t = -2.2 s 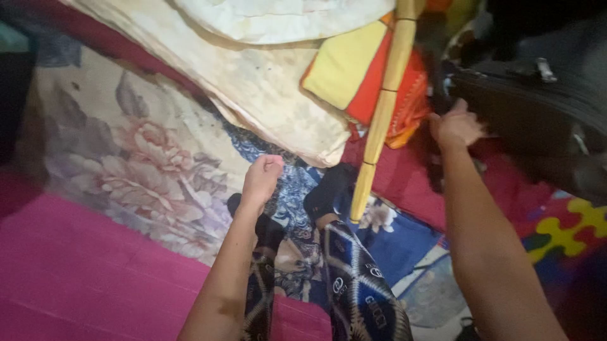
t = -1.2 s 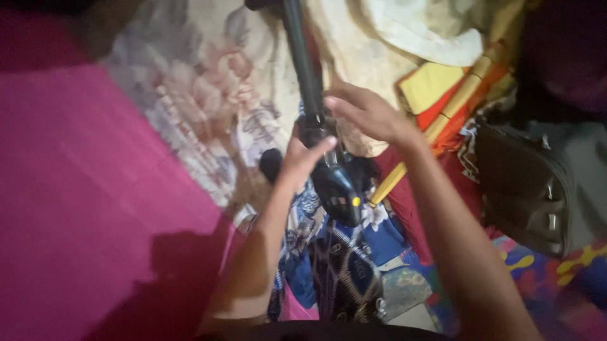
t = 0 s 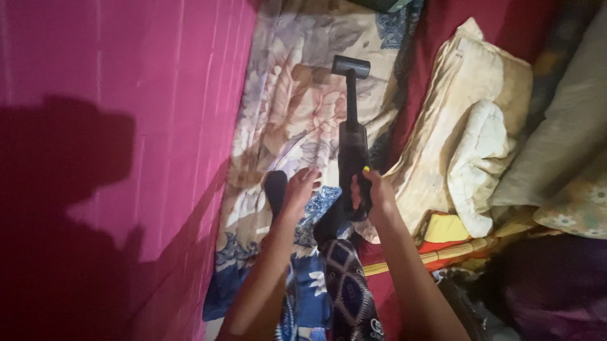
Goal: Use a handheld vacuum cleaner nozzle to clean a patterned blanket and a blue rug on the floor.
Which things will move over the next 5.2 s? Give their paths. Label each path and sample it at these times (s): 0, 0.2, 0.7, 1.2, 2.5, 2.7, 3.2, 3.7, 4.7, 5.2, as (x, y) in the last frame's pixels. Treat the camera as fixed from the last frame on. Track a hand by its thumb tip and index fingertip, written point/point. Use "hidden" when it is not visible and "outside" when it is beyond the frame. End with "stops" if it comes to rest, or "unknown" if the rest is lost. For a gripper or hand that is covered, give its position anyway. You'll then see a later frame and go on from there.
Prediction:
black handheld vacuum cleaner: (353, 147) (359, 129) (339, 120) (358, 96) (308, 81) (304, 78) (319, 85) (336, 144) (374, 130) (389, 92)
left hand: (315, 170)/(318, 170) (309, 171)/(312, 172) (317, 177)/(322, 176) (289, 179)/(294, 179) (274, 163)/(278, 166) (271, 163)/(275, 164) (268, 155)/(269, 156) (291, 169)/(290, 169) (300, 175)/(300, 177) (302, 169)/(304, 171)
right hand: (366, 170)/(355, 179) (369, 152)/(358, 161) (344, 150)/(340, 153) (359, 115)/(366, 124) (313, 91)/(328, 106) (302, 96)/(318, 105) (327, 98)/(347, 113) (359, 164)/(371, 153) (373, 147)/(386, 156) (390, 103)/(393, 124)

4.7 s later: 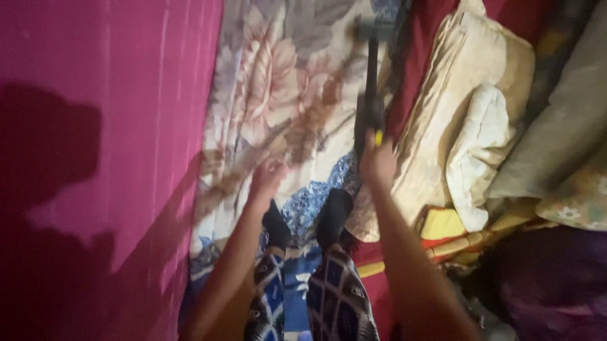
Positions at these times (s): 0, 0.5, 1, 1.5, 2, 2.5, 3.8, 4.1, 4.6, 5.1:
black handheld vacuum cleaner: (370, 114) (388, 68) (353, 153) (355, 137) (340, 91) (323, 72) (336, 176) (308, 252) (318, 256) (294, 309)
small orange and white wrapper: hidden hidden hidden hidden hidden hidden (364, 220) (345, 242) (336, 284) (314, 304)
left hand: (286, 167)/(286, 169) (287, 160)/(290, 162) (288, 165)/(288, 166) (292, 170)/(293, 168) (343, 131)/(338, 124) (324, 102)/(315, 112) (338, 202)/(322, 201) (310, 273)/(296, 275) (319, 272)/(306, 279) (291, 323)/(280, 325)
right hand: (370, 132)/(383, 143) (390, 81)/(390, 106) (359, 174)/(381, 170) (356, 156)/(365, 168) (346, 140)/(337, 138) (377, 85)/(377, 72) (369, 226)/(367, 222) (350, 258)/(346, 256) (339, 309)/(335, 305) (321, 333)/(316, 333)

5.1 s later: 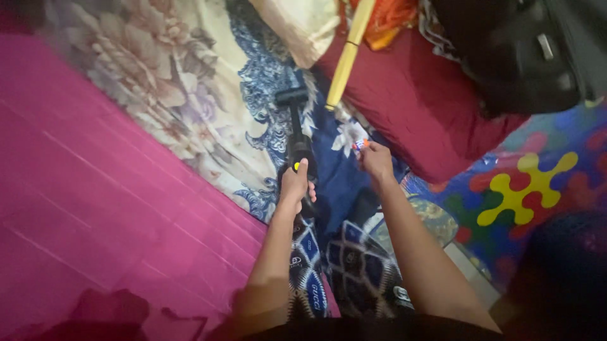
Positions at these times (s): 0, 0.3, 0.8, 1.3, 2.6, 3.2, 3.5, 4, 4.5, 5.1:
black handheld vacuum cleaner: (300, 150) (345, 163) (374, 182) (332, 146) (328, 151) (302, 141) (316, 167) (260, 133) (178, 86) (241, 147)
small orange and white wrapper: (360, 145) (413, 159) (457, 164) (498, 169) (498, 169) (498, 169) (498, 169) hidden hidden hidden
left hand: (306, 161)/(308, 173) (355, 173)/(355, 188) (380, 192)/(377, 200) (341, 157)/(343, 167) (324, 190)/(331, 186) (305, 183)/(312, 178) (306, 181)/(311, 178) (278, 168)/(284, 164) (256, 159)/(261, 154) (249, 162)/(254, 160)
right hand: (364, 149)/(360, 153) (421, 166)/(420, 163) (510, 187)/(502, 186) (367, 181)/(361, 175) (338, 180)/(356, 182) (311, 161)/(331, 160) (327, 187)/(348, 186) (272, 154)/(291, 148) (201, 106)/(211, 87) (268, 140)/(265, 129)

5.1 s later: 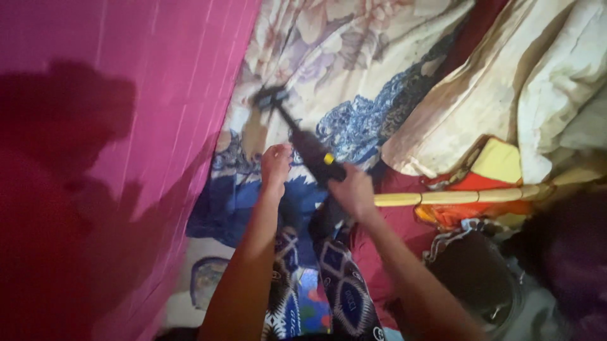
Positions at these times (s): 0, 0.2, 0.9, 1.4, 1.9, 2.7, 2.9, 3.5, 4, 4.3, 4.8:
black handheld vacuum cleaner: (311, 150) (347, 43) outside outside outside outside outside outside outside outside outside
floral blanket with blue border: (327, 81) (327, 81) (327, 81) (348, 61) (341, 25) (351, 31) (349, 28) (347, 34) (344, 30) (341, 33) (355, 61)
left hand: (289, 150)/(291, 152) (291, 128)/(292, 128) (290, 27)/(283, 19) outside outside outside outside outside outside outside (309, 23)/(306, 27)
right hand: (332, 179)/(339, 169) (364, 88)/(372, 83) (380, 22)/(392, 23) (382, 21)/(387, 22) outside outside outside outside outside outside outside

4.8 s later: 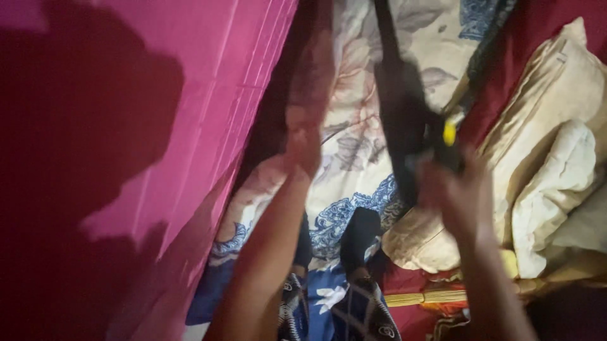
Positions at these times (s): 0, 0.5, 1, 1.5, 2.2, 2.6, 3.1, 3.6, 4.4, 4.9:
black handheld vacuum cleaner: (402, 99) (394, 155) (367, 101) (368, 135) (376, 224) (371, 289) (370, 231) (366, 309) (357, 299) outside
floral blanket with blue border: (351, 152) (342, 165) (347, 171) (350, 180) (339, 196) (343, 218) (334, 219) (325, 246) (322, 274) (317, 271)
left hand: (306, 134)/(303, 136) (304, 168)/(293, 156) (298, 198)/(299, 206) (354, 232)/(348, 222) (316, 264)/(313, 261) (330, 270)/(327, 262) (314, 276)/(313, 266) (310, 298)/(309, 290) (317, 318)/(321, 302) (319, 310)/(317, 294)
right hand: (427, 163)/(429, 161) (413, 198)/(425, 190) (386, 139)/(396, 128) (388, 176)/(401, 162) (395, 265)/(411, 259) (390, 336)/(400, 317) (377, 267)/(396, 256) outside (360, 330)/(369, 326) outside

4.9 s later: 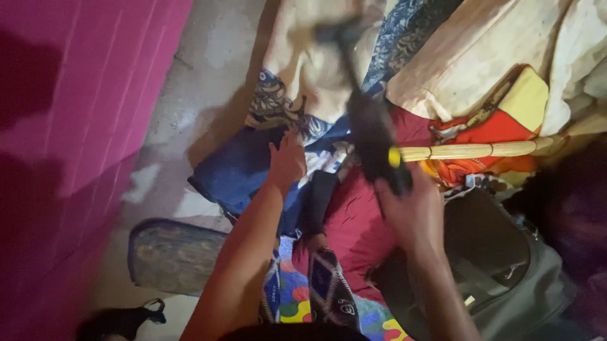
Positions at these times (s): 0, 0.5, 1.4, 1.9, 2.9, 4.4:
black handheld vacuum cleaner: (372, 128) (389, 172) (397, 166) (387, 73) outside outside
floral blanket with blue border: (308, 76) (315, 77) (309, 79) (270, 44) outside outside
left hand: (301, 159)/(298, 142) (301, 162)/(295, 137) (302, 163)/(293, 139) (153, 119)/(155, 113) outside outside
right hand: (379, 184)/(400, 173) (402, 224)/(413, 225) (407, 209)/(415, 206) (397, 118)/(402, 112) outside outside

